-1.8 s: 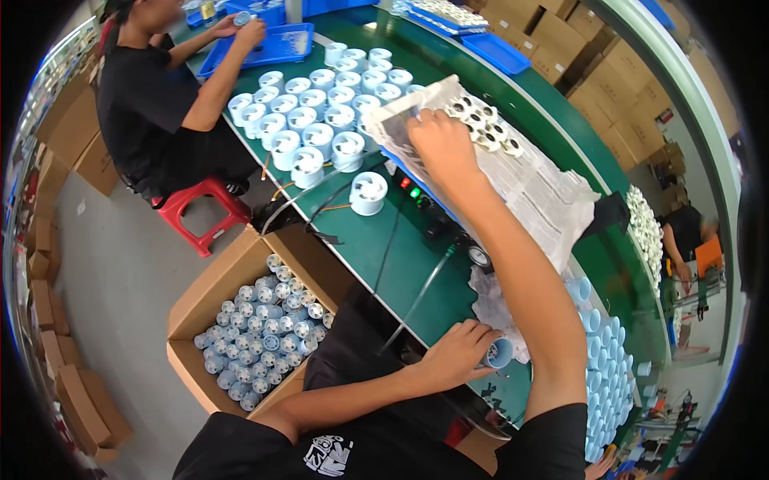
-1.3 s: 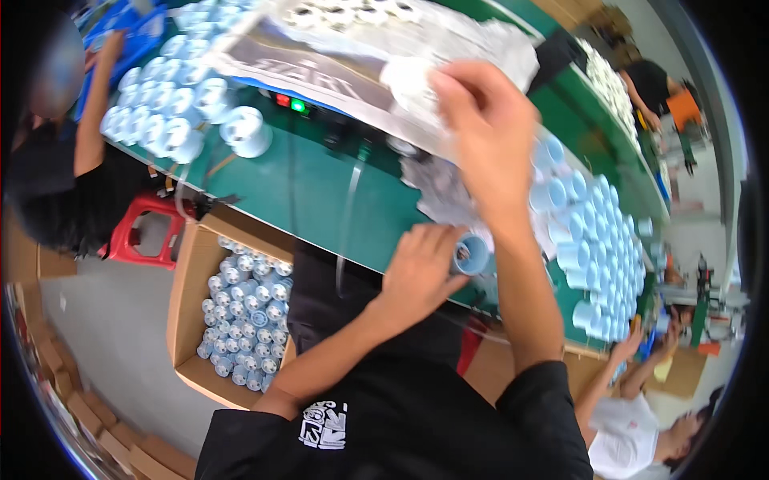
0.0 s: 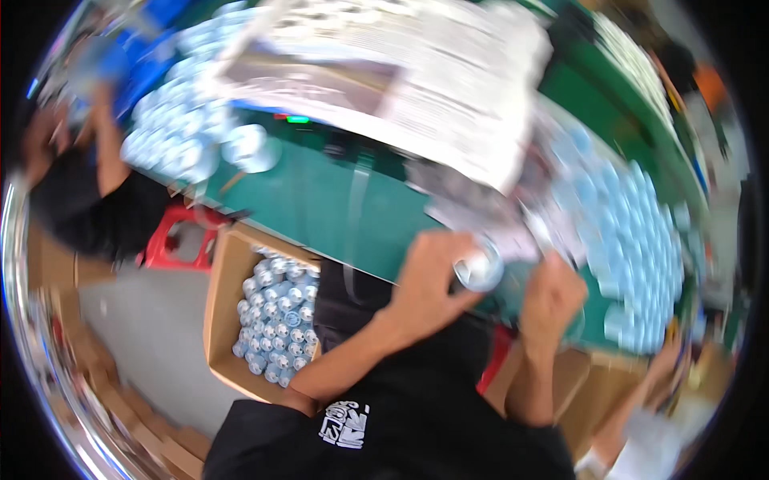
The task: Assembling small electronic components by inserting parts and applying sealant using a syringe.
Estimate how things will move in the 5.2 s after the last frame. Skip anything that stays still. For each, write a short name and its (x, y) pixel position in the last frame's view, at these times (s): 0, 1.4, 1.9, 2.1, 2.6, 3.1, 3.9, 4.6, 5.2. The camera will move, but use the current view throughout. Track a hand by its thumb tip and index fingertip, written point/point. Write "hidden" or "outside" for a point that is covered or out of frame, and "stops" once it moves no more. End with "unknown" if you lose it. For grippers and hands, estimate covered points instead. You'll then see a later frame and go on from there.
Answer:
clear dispensing syringe: (543, 234) (543, 234) (543, 234) (550, 246) (570, 282) (592, 332) (592, 328) (592, 327) (570, 263)
light blue fan housing: hidden (621, 342) (573, 250) (588, 268) (588, 321) (531, 275) (531, 277) (532, 275) (517, 269)
left hand: (481, 285)/(477, 241) (304, 168)/(312, 160) (572, 279)/(573, 231) (584, 293)/(583, 240) (573, 349)/(595, 294) (518, 292)/(537, 251) (516, 294)/(539, 253) (517, 293)/(539, 252) (508, 293)/(518, 235)
right hand: (550, 256)/(539, 287) (612, 347)/(616, 351) (561, 314)/(567, 295) (572, 311)/(566, 289) (604, 312)/(605, 276) (603, 341)/(590, 305) (597, 335)/(588, 300) (598, 336)/(589, 299) (587, 290)/(566, 276)

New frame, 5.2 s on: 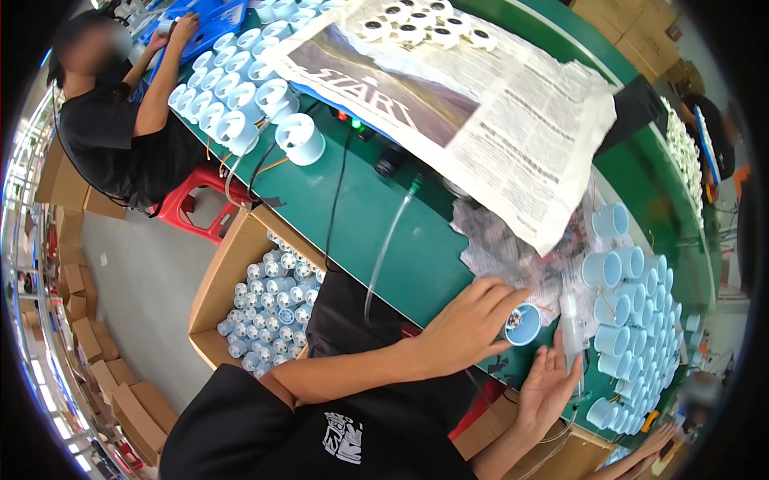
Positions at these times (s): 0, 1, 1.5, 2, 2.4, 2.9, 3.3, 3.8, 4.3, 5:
light blue fan housing: (520, 324) (527, 322) (514, 313) (516, 315) (517, 314) (519, 318) (532, 322) outside hidden hidden
light blue fan housing: (602, 414) (602, 414) (602, 414) (602, 414) (602, 414) (602, 414) (602, 414) (602, 414) (602, 414) (584, 386)
white fan impeller: hidden (376, 39) (554, 248) (518, 315) (519, 314) (519, 316) (533, 318) outside hidden hidden
left hand: (505, 346)/(529, 290) (513, 343)/(530, 295) (499, 332)/(520, 287) (501, 332)/(524, 289) (503, 332)/(524, 289) (505, 335)/(530, 292) (518, 348)/(532, 319) (274, 2)/outside (257, 28)/(264, 15) (479, 348)/(514, 313)
right hand: (582, 356)/(564, 339) (406, 70)/(398, 63) (552, 291)/(563, 288) (537, 327)/(531, 325) (529, 325)/(540, 319) (561, 321)/(549, 343) (578, 360)/(543, 376) (542, 345)/(522, 361) (522, 341)/(513, 359) (566, 398)/(570, 401)

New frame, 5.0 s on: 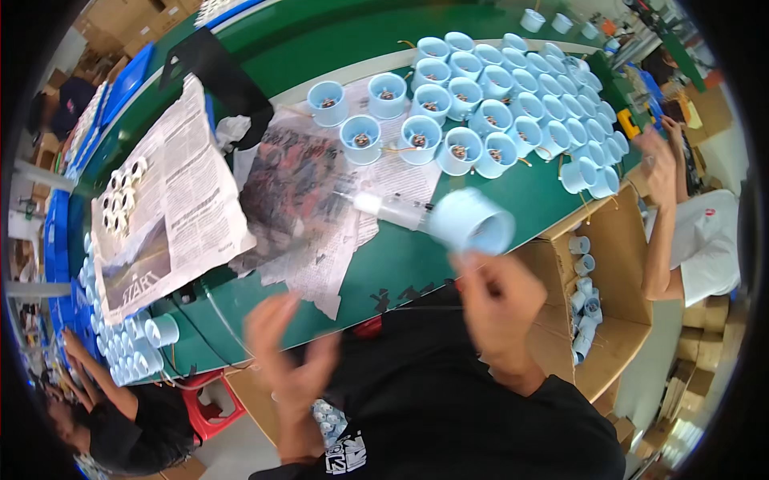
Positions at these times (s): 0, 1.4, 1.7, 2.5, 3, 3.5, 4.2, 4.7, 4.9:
clear dispensing syringe: (402, 210) (516, 229) (469, 269) (455, 260) (455, 260) (457, 216) (371, 217) stops
light blue fan housing: (471, 224) (375, 263) (379, 257) (383, 259) (373, 264) (363, 269) (355, 276) stops
white fan impeller: hidden hidden hidden hidden hidden hidden (115, 232) (131, 256) (140, 269)
left hand: (320, 332)/(280, 304) (392, 276)/(362, 240) (394, 274)/(364, 233) (398, 276)/(367, 235) unknown
right hand: (460, 258)/(468, 255) (518, 250)/(520, 196) (478, 284)/(465, 240) (450, 266)/(439, 234) (451, 267)/(440, 237) (467, 207)/(463, 217) (273, 228)/(274, 214) (134, 224)/(128, 228) (134, 226)/(130, 228)

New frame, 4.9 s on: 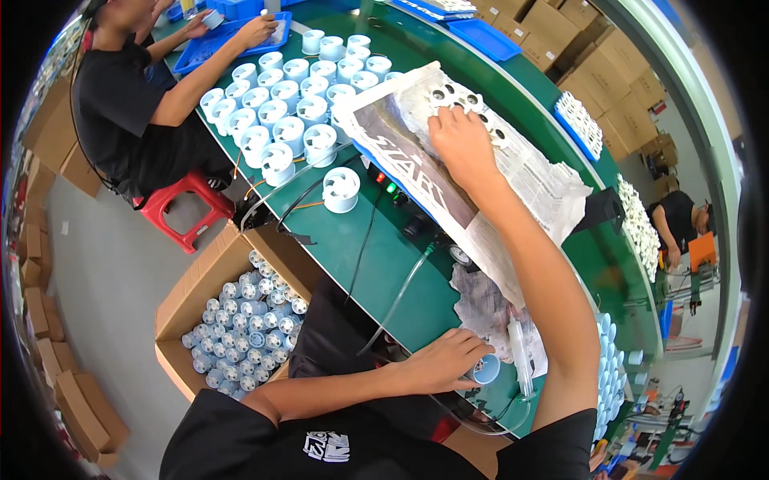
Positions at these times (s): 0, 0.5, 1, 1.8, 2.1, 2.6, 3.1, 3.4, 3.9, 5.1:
light blue fan housing: (484, 368) (479, 373) (476, 367) (479, 365) (489, 372) (382, 384) (239, 339) hidden hidden hidden
light blue fan housing: (566, 436) (566, 436) (566, 436) (566, 436) (566, 436) (566, 436) (566, 436) (566, 436) (559, 431) (555, 376)
white fan impeller: (473, 196) (485, 271) (487, 367) (488, 364) (491, 368) (377, 385) (238, 338) hidden hidden hidden
left hand: (476, 384)/(490, 350) (470, 383)/(485, 348) (459, 381)/(490, 347) (463, 376)/(494, 345) (477, 387)/(488, 365) (392, 401)/(382, 360) (246, 346)/(225, 337) (236, 355)/(223, 341) (250, 321)/(248, 316) (542, 372)/(554, 354)
right hand: (447, 135)/(445, 132) (491, 294)/(495, 300) (492, 375)/(489, 376) (513, 365)/(506, 387) (524, 386)/(498, 403) (514, 375)/(494, 384) (511, 381)/(493, 390) (479, 377)/(476, 395) (553, 438)/(559, 439) (518, 392)/(509, 372)

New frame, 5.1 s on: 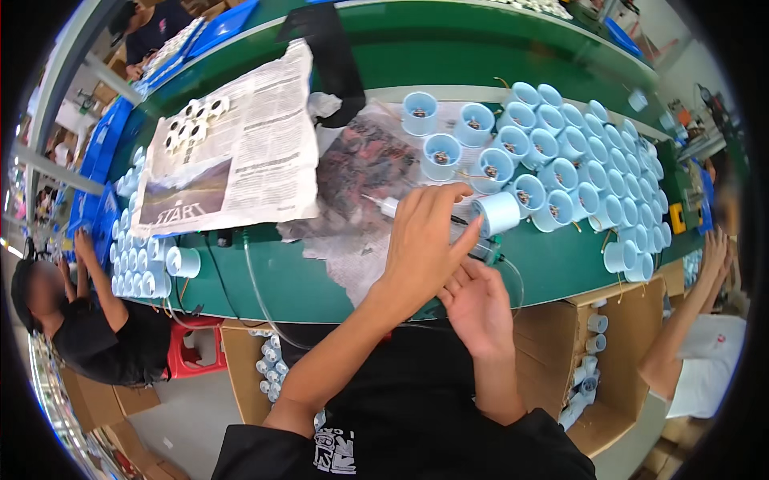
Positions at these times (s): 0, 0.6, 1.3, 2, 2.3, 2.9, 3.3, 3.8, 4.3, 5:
clear dispensing syringe: (457, 230) (457, 230) (462, 269) (489, 287) (467, 287) (457, 288) (521, 255) (428, 240) stops
light blue fan housing: (496, 214) (468, 208) (436, 342) (352, 268) (349, 268) (346, 269) (339, 276) (304, 288) (315, 295) (317, 300)
white fan impeller: hidden hidden hidden hidden hidden hidden hidden (201, 131) (205, 130) (199, 206)
left hand: (475, 223)/(465, 192) (465, 228)/(449, 167) (434, 399)/(431, 300) (411, 295)/(401, 246) (414, 296)/(406, 244) (413, 295)/(405, 245) (416, 292)/(401, 246) (395, 293)/(371, 248) (400, 288)/(373, 245) (398, 291)/(375, 252)
right hand: (481, 263)/(450, 251) (470, 270)/(447, 250) (505, 280)/(475, 227) (517, 297)/(500, 259) (492, 295)/(489, 258) (487, 301)/(485, 259) (564, 259)/(546, 243) (494, 254)/(456, 266) (214, 145)/(208, 143) (221, 219)/(217, 220)

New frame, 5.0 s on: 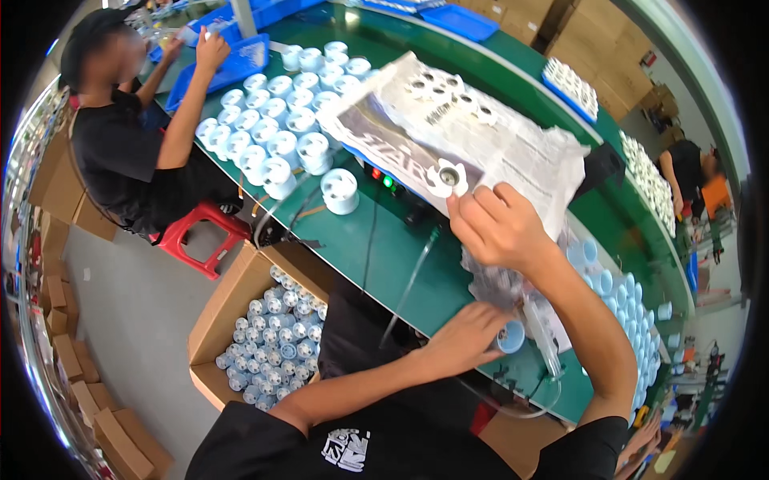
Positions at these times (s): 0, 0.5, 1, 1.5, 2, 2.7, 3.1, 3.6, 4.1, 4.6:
light blue fan housing: (508, 336) (503, 331) (499, 331) (506, 330) (299, 52) hidden hidden hidden hidden hidden
light blue fan housing: (607, 411) (607, 411) (607, 411) (607, 411) (607, 411) (607, 411) (601, 407) (565, 356) (566, 336) (570, 387)
white fan impeller: (447, 178) (523, 329) (502, 330) (508, 328) (299, 48) hidden hidden hidden hidden hidden
left hand: (501, 351)/(512, 316) (492, 347)/(512, 309) (489, 346)/(506, 312) (495, 349)/(506, 326) (316, 67)/(302, 38) (270, 40)/(269, 31) (405, 222)/(407, 218) (540, 364)/(570, 330) (553, 356)/(569, 317) (553, 402)/(584, 364)
right hand: (465, 212)/(465, 210) (535, 335)/(533, 334) (526, 335)/(524, 337) (560, 334)/(541, 364) (539, 346)/(517, 361) (515, 350)/(512, 368) (590, 414)/(596, 414) (539, 383)/(554, 372) (548, 372)/(544, 355) (567, 366)/(562, 342)

